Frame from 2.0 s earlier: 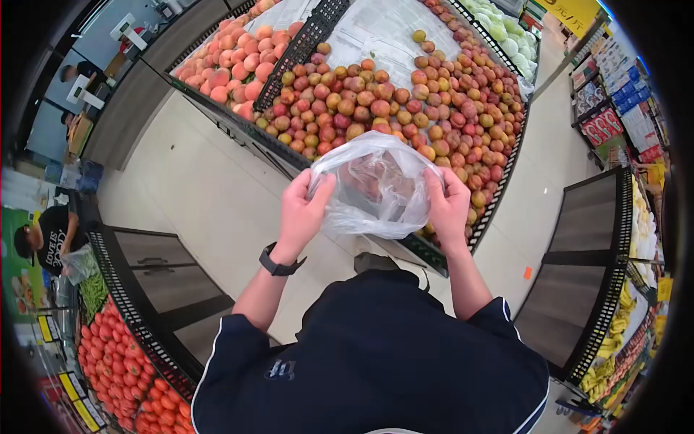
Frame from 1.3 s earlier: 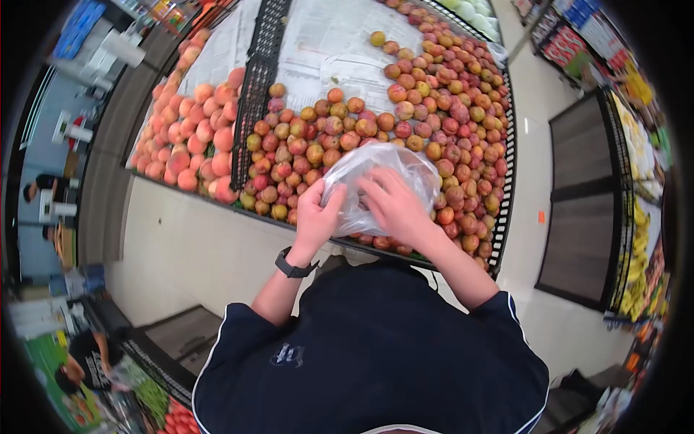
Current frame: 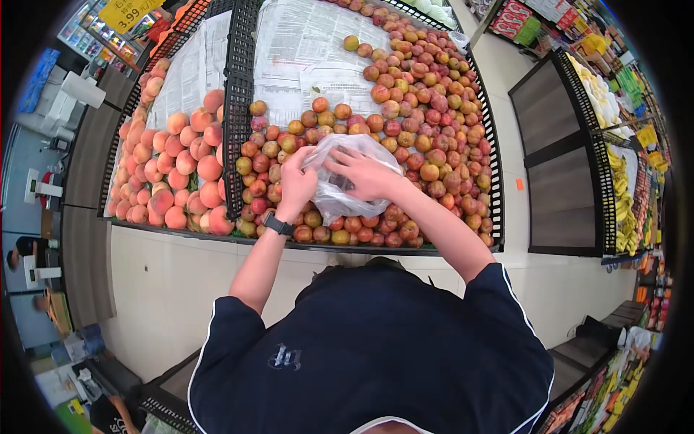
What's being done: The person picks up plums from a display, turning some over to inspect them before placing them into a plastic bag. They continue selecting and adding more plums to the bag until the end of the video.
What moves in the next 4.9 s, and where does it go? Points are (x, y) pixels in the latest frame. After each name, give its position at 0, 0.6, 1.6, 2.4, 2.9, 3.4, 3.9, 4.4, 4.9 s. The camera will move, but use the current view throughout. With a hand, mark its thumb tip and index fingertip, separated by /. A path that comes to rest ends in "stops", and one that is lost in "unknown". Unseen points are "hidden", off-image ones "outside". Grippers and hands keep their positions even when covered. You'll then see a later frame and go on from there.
clear plastic bag: (354, 176) (363, 175) stops
red-orange plum: hidden hidden (423, 171) (388, 157) (357, 168) stops
yellow-orange plum: hidden hidden hidden hidden hidden hidden (428, 168) (447, 168) (421, 163)
left hand: (310, 166)/(316, 150) (324, 164)/(327, 162) (327, 139)/(332, 144) (327, 141)/(323, 147) (331, 144)/(325, 143) (332, 142)/(335, 149) stops
right hand: (349, 192)/(323, 163) (440, 176)/(436, 170) (428, 185)/(427, 154) (383, 168)/(384, 154) (355, 178)/(352, 153) (426, 147)/(423, 135) (419, 174)/(431, 156) (472, 170)/(436, 163) (431, 169)/(421, 152)

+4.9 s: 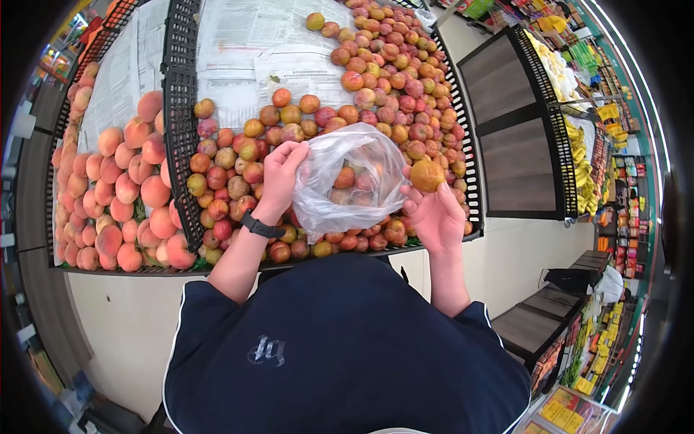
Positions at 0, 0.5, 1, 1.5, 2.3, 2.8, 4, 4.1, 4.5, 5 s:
yellow-orange plum: (426, 176) (341, 164) stops
red-orange plum: hidden hidden hidden (414, 201) (433, 187) (424, 187) (324, 186) stops
red and green plum: hidden hidden hidden hidden hidden hidden hidden hidden (413, 203) (428, 187)
left hand: (303, 145)/(307, 154) (283, 135)/(291, 145) (283, 137)/(290, 148) (284, 138)/(290, 150) (287, 140)/(292, 152) (287, 139)/(292, 152) (288, 141)/(292, 152) (293, 143)/(297, 154) stops
right hand: (440, 184)/(425, 163) (340, 169)/(339, 153) (406, 203)/(409, 192) (413, 199)/(412, 184) (463, 204)/(438, 169) (442, 195)/(432, 163) (320, 197)/(320, 181) (324, 196)/(321, 182) (418, 198)/(424, 186) (427, 200)/(437, 171)

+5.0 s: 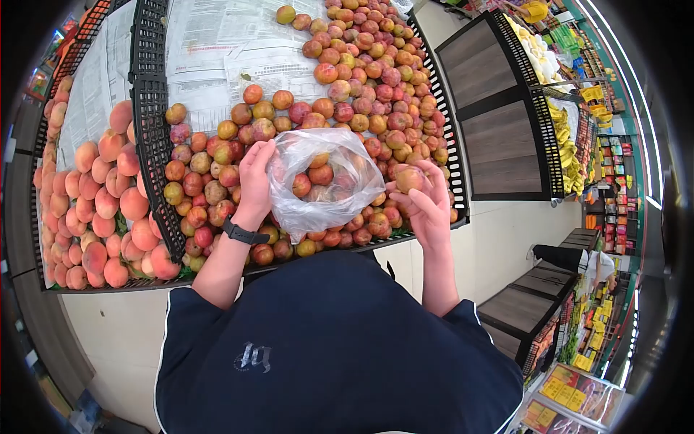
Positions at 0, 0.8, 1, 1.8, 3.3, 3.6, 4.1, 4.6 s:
red and green plum: (409, 180) (407, 199) (408, 198) (324, 186) (343, 176) stops
greenish-brown plum: hidden hidden hidden hidden hidden (414, 162) (438, 161) (426, 169)
left hand: (269, 143)/(273, 156) (271, 143)/(274, 155) (271, 143)/(273, 156) (266, 140)/(271, 148) (275, 143)/(282, 143) (275, 145)/(282, 146) stops
right hand: (409, 193)/(418, 162) (423, 216)/(416, 177) (429, 212)/(415, 176) (317, 200)/(322, 171) (413, 178)/(415, 166) (405, 165)/(422, 147) (446, 172)/(448, 144) (456, 170)/(412, 165)

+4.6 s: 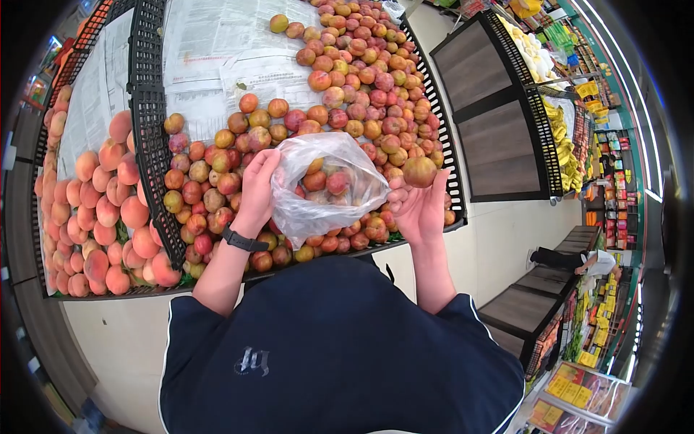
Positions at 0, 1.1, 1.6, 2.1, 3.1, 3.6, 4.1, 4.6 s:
greenish-brown plum: (419, 171) (306, 190) (327, 176) (332, 165) stops
orange plum: hidden hidden hidden hidden (375, 228) (398, 193) (387, 182) (366, 190)
right hand: (449, 171)/(404, 168) (309, 204)/(304, 178) (330, 188)/(337, 165) (350, 166)/(343, 152) (369, 236)/(377, 212) (424, 182)/(387, 179) (415, 170)/(375, 162) (362, 205)/(368, 169)

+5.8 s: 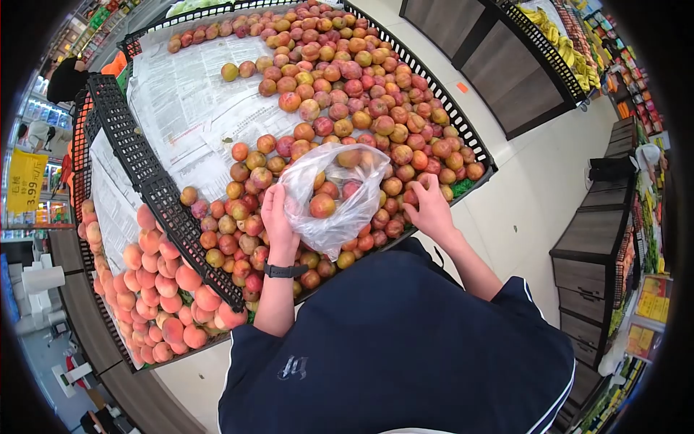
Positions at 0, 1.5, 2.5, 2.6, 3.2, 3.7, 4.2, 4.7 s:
orange plum: (322, 205) (321, 207) (330, 191) (328, 191) (324, 193) (325, 193) (324, 193) hidden
orange-brown plum: (413, 195) (401, 153) (352, 167) (342, 168) stops
yellow-green plum with red blush: hidden hidden hidden hidden (380, 107) (355, 141) (353, 160) (332, 199)
left hand: (278, 186)/(285, 185) (284, 192)/(290, 192) (283, 192)/(290, 188) (288, 199)/(293, 196) (287, 209)/(292, 206) (286, 209)/(290, 207) (287, 208)/(291, 205) (284, 204)/(290, 201)
right hand: (409, 204)/(412, 188) (432, 158)/(394, 133) (380, 188)/(382, 183) (387, 148)/(386, 141) (390, 99)/(374, 100) (365, 123)/(343, 141) (362, 157)/(344, 144) (360, 162)/(354, 160)

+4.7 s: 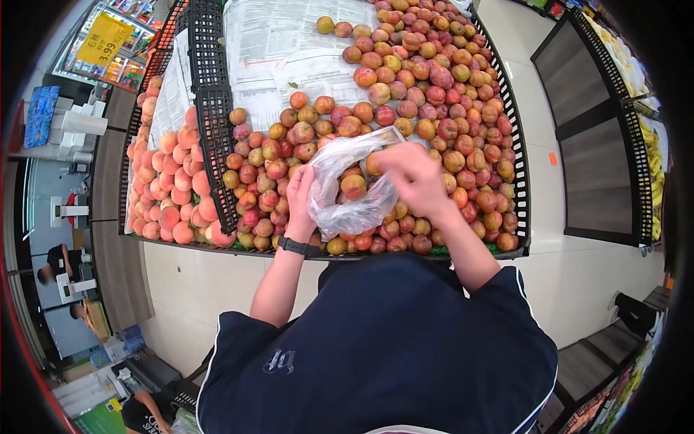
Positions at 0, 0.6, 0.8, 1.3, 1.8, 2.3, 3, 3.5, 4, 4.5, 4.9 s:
red and yellow plum: hidden (420, 154) (420, 153) (430, 145) (410, 158) (339, 182) (335, 174) stops
brownish-red plum: hidden hidden hidden hidden hidden hidden hidden (410, 189) (410, 189) (434, 162) (430, 170)
right hand: (389, 166)/(383, 161) (416, 185)/(411, 158) (420, 165)/(424, 142) (450, 141)/(421, 129) (414, 177)/(415, 144) (346, 193)/(332, 173) (391, 170)/(389, 156) (415, 202)/(408, 178) (412, 199)/(410, 176) (432, 178)/(435, 146) (427, 181)/(426, 148)

